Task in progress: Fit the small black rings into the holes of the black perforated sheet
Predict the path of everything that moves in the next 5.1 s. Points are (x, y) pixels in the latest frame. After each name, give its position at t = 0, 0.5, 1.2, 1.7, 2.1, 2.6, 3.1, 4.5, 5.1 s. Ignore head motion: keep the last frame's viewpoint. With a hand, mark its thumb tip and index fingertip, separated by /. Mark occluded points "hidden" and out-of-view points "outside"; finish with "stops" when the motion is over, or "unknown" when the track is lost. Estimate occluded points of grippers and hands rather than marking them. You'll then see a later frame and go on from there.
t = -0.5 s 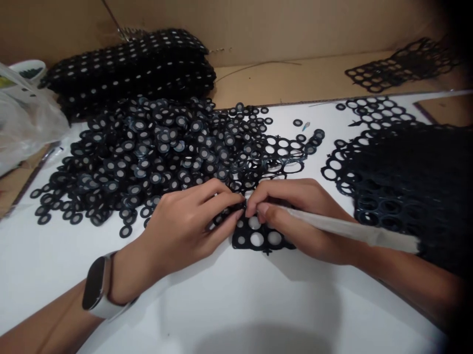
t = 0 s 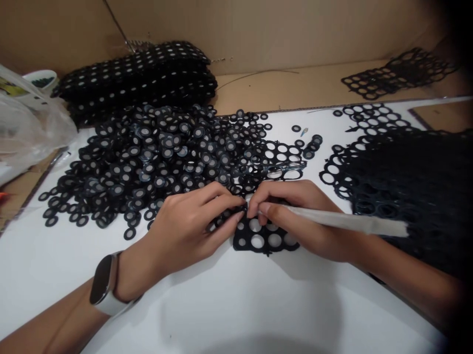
long white stick tool: (340, 220) (339, 219) (339, 218) (340, 219) (340, 223) (341, 234) (341, 240) (342, 227) (342, 228)

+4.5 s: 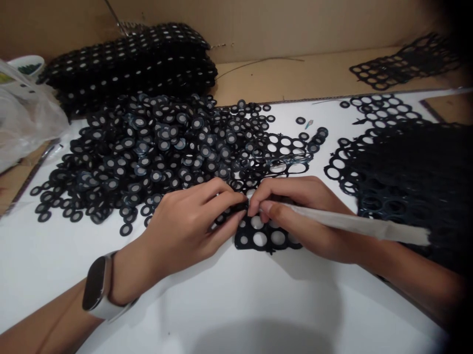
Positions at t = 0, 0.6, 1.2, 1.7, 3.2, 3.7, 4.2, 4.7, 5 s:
long white stick tool: (350, 224) (350, 225) (350, 240) (348, 249) (348, 247) (348, 247) (346, 254) (349, 249) (346, 245)
right hand: (265, 204)/(254, 215) (265, 205)/(254, 216) (266, 208)/(254, 219) (264, 213)/(253, 222) stops

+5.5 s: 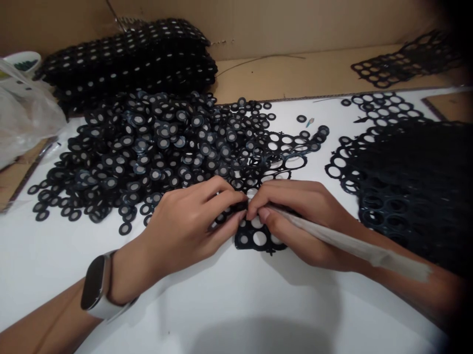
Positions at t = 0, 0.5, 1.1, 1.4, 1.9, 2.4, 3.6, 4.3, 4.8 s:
long white stick tool: (348, 244) (348, 244) (349, 244) (349, 246) (351, 248) (350, 256) (350, 260) (349, 259) (347, 260)

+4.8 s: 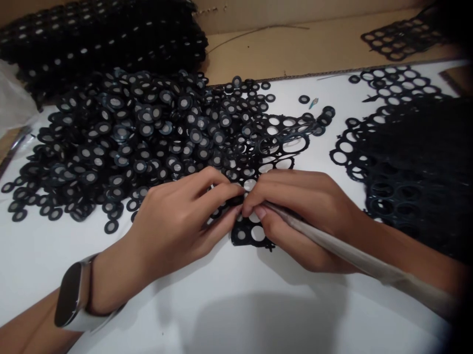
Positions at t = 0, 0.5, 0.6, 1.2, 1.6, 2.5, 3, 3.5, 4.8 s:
long white stick tool: (358, 259) (335, 253) (328, 250) (335, 239) (352, 243) (359, 246) (359, 247) (349, 251) (323, 242)

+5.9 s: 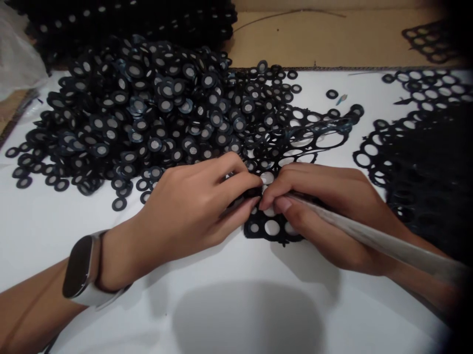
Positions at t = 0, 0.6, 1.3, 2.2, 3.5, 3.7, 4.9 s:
long white stick tool: (375, 239) (378, 240) (362, 249) (362, 252) (364, 255) (362, 257) (366, 272)

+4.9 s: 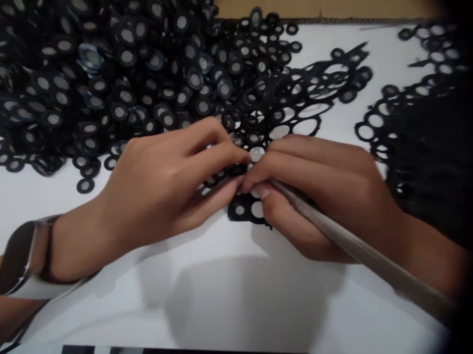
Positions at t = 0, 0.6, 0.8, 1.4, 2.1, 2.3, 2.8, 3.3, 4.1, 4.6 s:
long white stick tool: (362, 252) (408, 246) (409, 242) (411, 235) (417, 233) (411, 232) (411, 231) (413, 229) (414, 190) (413, 168)
right hand: (272, 181)/(251, 193) (273, 178)/(254, 186) (275, 175)/(254, 187) (274, 175)/(253, 189) (274, 174)/(255, 188) (272, 172)/(253, 187) (273, 172)/(252, 189) (277, 171)/(251, 183) (271, 165)/(263, 155) (267, 161)/(260, 159)

